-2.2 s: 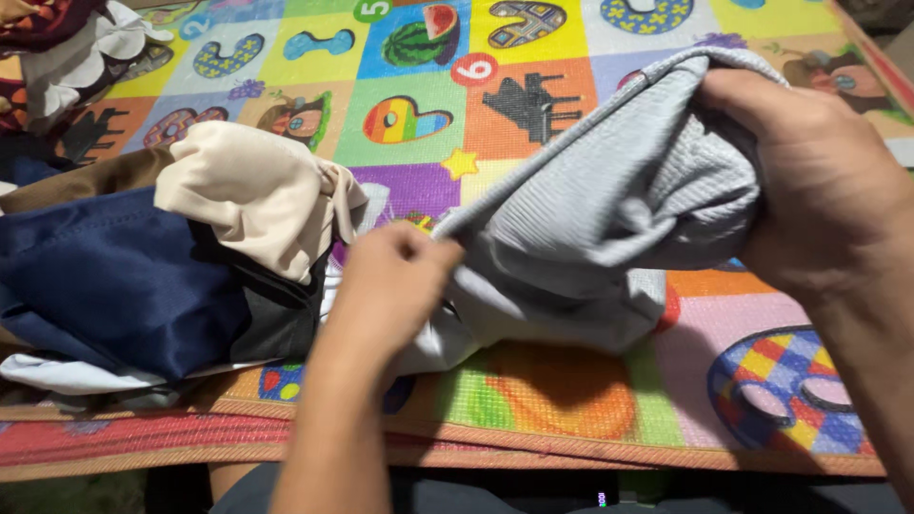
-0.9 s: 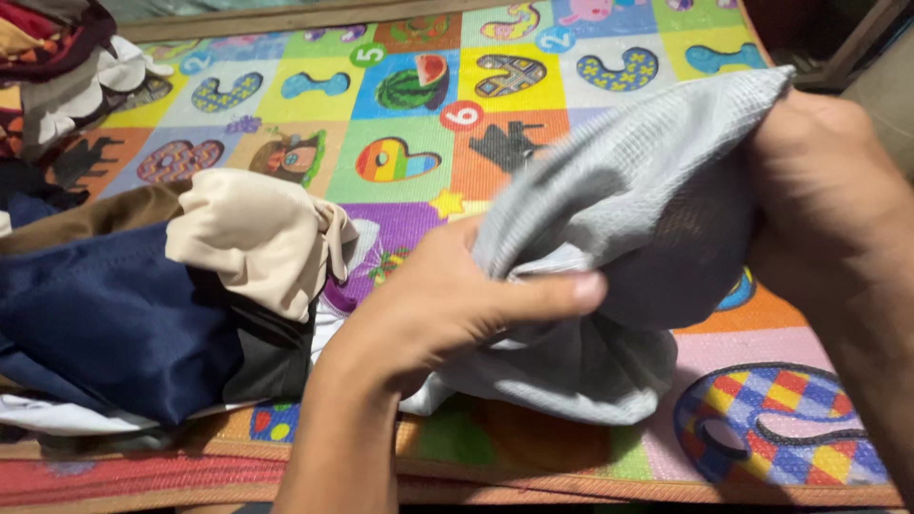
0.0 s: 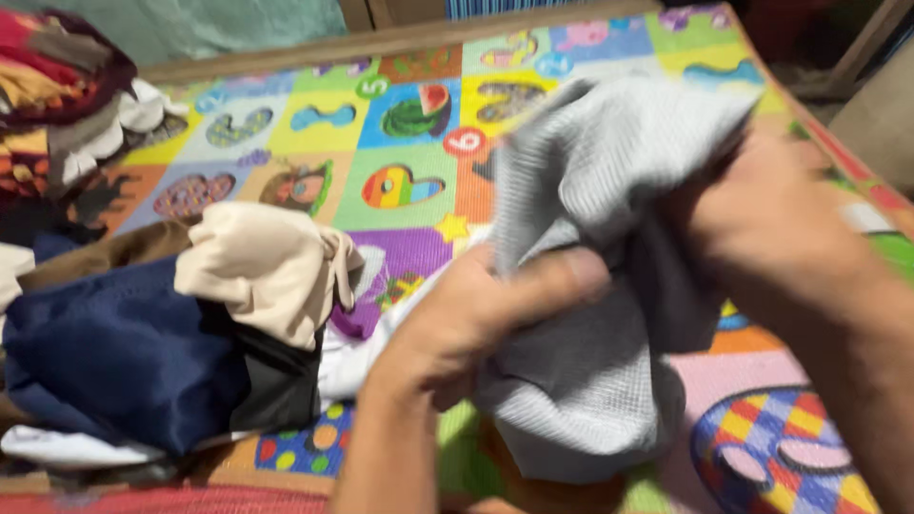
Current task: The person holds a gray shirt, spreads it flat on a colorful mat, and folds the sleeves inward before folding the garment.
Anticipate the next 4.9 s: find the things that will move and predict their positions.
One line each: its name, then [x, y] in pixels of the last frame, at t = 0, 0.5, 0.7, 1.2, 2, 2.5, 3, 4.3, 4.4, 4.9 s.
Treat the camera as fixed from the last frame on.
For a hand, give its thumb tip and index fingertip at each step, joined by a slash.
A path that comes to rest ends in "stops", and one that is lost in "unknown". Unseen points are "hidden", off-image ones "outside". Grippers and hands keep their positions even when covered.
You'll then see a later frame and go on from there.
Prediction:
gray waffle-knit shirt: [600, 271] [535, 294] [543, 315] [612, 280] [600, 310] [569, 333] [581, 339] [605, 303] [607, 297] [604, 290]
left hand: [574, 278]/[586, 264] [405, 202]/[443, 194] [496, 215]/[514, 217] [465, 289]/[465, 267] [499, 299]/[491, 298] [525, 251]/[544, 231] [564, 266]/[570, 243] [483, 302]/[474, 281] [481, 264]/[500, 248] [482, 234]/[518, 232]
right hand: [640, 175]/[621, 137] [712, 279]/[712, 243] [619, 374]/[575, 219] [703, 163]/[699, 149] [684, 167]/[644, 171] [601, 261]/[593, 259] [600, 266]/[583, 272] [684, 176]/[651, 178] [683, 176]/[651, 183] [663, 165]/[630, 167]

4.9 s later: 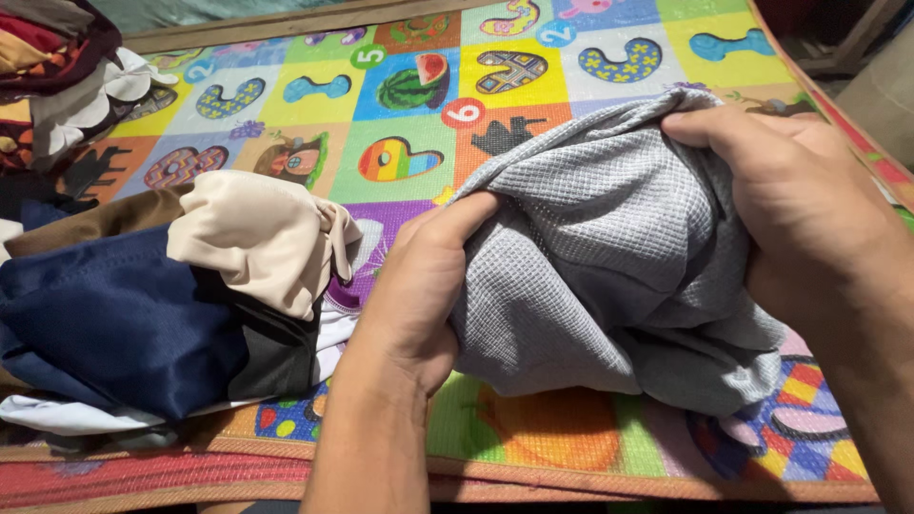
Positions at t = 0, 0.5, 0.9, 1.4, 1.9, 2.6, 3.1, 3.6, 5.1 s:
gray waffle-knit shirt: [614, 254] [593, 202] [578, 193] [573, 196] [600, 216] [622, 256] [652, 216] [589, 202] [578, 253]
left hand: [487, 196]/[525, 195] [475, 137]/[510, 140] [468, 121]/[499, 127] [474, 110]/[502, 120] [507, 124]/[533, 130] [539, 136]/[576, 146] [671, 222]/[581, 141] [495, 89]/[531, 71] [498, 135]/[539, 128]
right hand: [682, 120]/[644, 123] [628, 44]/[609, 62] [596, 37]/[579, 55] [585, 50]/[569, 75] [600, 69]/[580, 95] [627, 151]/[601, 182] [699, 50]/[653, 82] [686, 78]/[674, 45] [602, 150]/[613, 97]

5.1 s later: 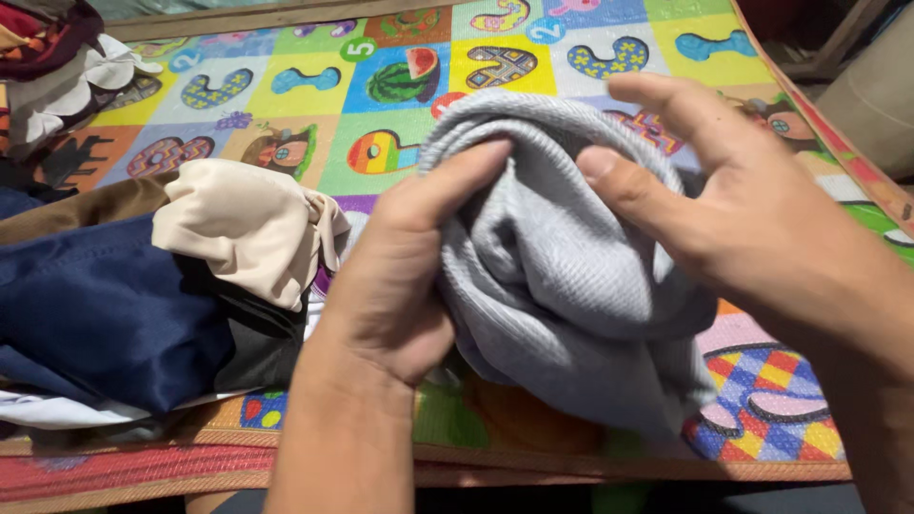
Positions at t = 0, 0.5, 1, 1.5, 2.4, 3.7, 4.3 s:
gray waffle-knit shirt: [571, 264] [639, 241] [570, 320] [593, 280] [574, 274] [636, 272] [532, 275]
left hand: [496, 147]/[536, 140] [488, 246]/[451, 208] [552, 175]/[577, 182] [511, 174]/[548, 174] [568, 163]/[587, 165] [569, 323]/[552, 265] [444, 153]/[473, 151]
right hand: [597, 164]/[608, 112] [742, 83]/[664, 89] [609, 233]/[606, 243] [691, 145]/[715, 106] [622, 241]/[587, 198] [728, 154]/[703, 150] [604, 241]/[601, 239]

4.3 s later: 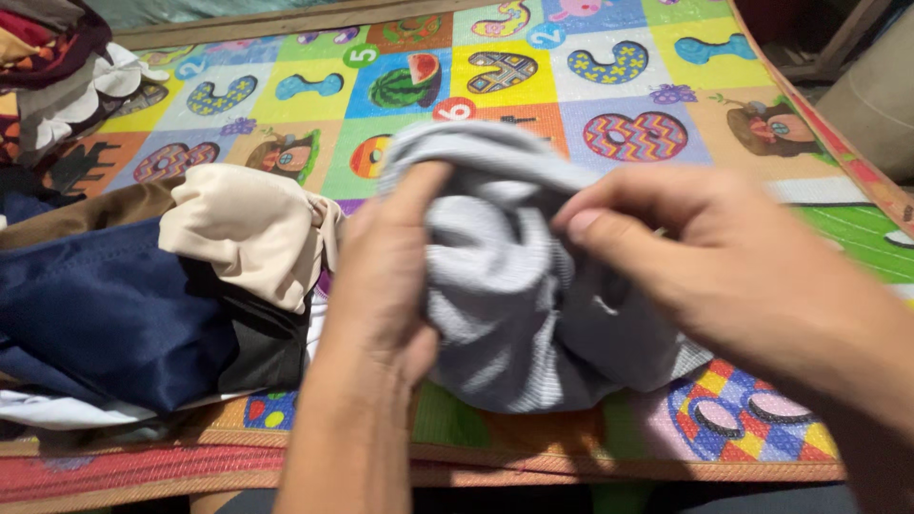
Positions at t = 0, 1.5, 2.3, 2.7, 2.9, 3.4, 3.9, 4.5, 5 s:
gray waffle-knit shirt: [521, 271] [530, 252] [525, 249] [489, 260] [498, 261] [526, 271] [494, 279] [503, 286] [508, 285]
left hand: [431, 153]/[462, 151] [479, 189]/[497, 147] [405, 168]/[457, 134] [324, 185]/[379, 149] [369, 181]/[424, 154] [480, 223]/[496, 220] [389, 182]/[423, 161] [416, 180]/[456, 167] [398, 184]/[443, 167]
right hand: [593, 237]/[590, 236] [513, 221]/[483, 228] [534, 239]/[517, 225] [514, 312]/[498, 324] [485, 224]/[454, 232] [514, 219]/[485, 228] [507, 198]/[497, 207] [498, 207]/[513, 229] [548, 197]/[527, 222]

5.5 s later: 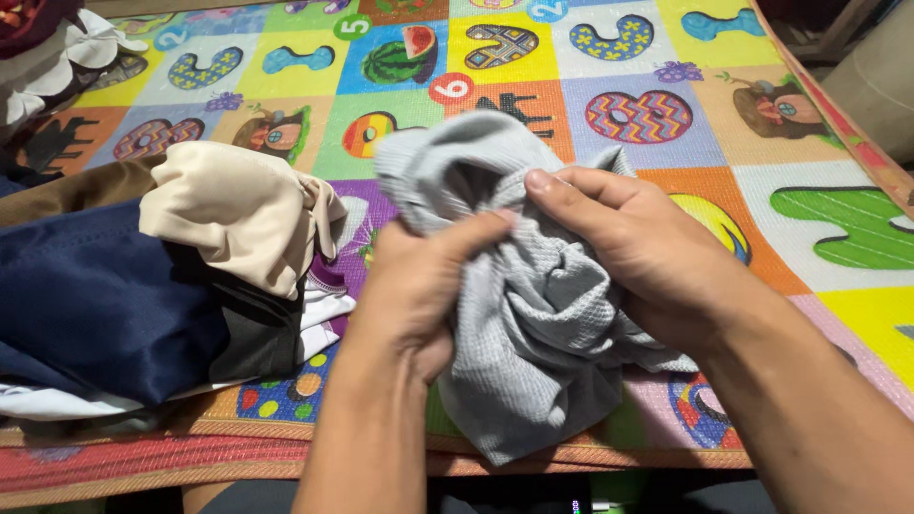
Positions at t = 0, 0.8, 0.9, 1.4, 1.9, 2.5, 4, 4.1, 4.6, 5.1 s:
gray waffle-knit shirt: [528, 286] [527, 264] [538, 280] [556, 278] [528, 265] [525, 244] [522, 285] [517, 293] [528, 302] [530, 291]
left hand: [509, 213]/[501, 180] [422, 183]/[449, 179] [393, 219]/[348, 219] [478, 189]/[480, 171] [439, 129]/[484, 128] [369, 180]/[420, 143] [377, 207]/[375, 225] [516, 227]/[499, 219] [394, 171]/[417, 179] [400, 190]/[391, 178]
right hand: [544, 183]/[513, 194] [622, 165]/[583, 172] [649, 137]/[605, 141] [634, 136]/[619, 150] [515, 224]/[488, 220] [596, 150]/[552, 138] [561, 218]/[555, 175] [544, 224]/[538, 177] [530, 260]/[553, 242] [588, 154]/[568, 177]

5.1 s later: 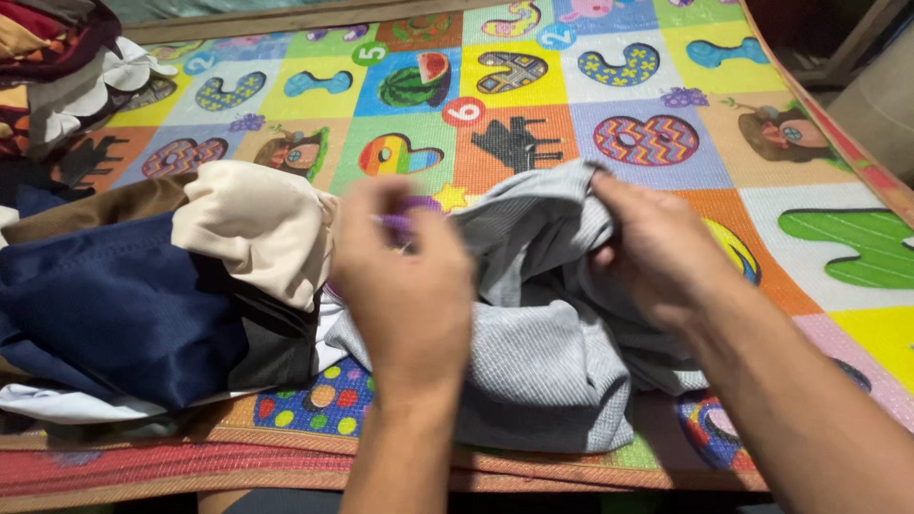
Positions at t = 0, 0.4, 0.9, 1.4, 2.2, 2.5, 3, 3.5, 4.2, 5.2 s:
gray waffle-knit shirt: [543, 307] [552, 300] [548, 285] [545, 273] [545, 292] [520, 307] [540, 311] [550, 298] [552, 300] [559, 294]
left hand: [422, 207]/[413, 197] [556, 258]/[526, 267] [472, 172]/[483, 147] [490, 168]/[571, 176] [471, 202]/[531, 192] [377, 220]/[387, 195] [340, 189]/[390, 189] [558, 323]/[532, 291] [592, 318]/[577, 289] [545, 269]/[510, 247]
right hand: [600, 176]/[581, 198] [602, 140]/[570, 163] [570, 237]/[560, 250] [552, 190]/[548, 162] [536, 210]/[507, 222] [618, 223]/[596, 247] [665, 202]/[651, 198] [668, 185]/[663, 203] [715, 198]/[677, 189] [659, 195]/[663, 188]

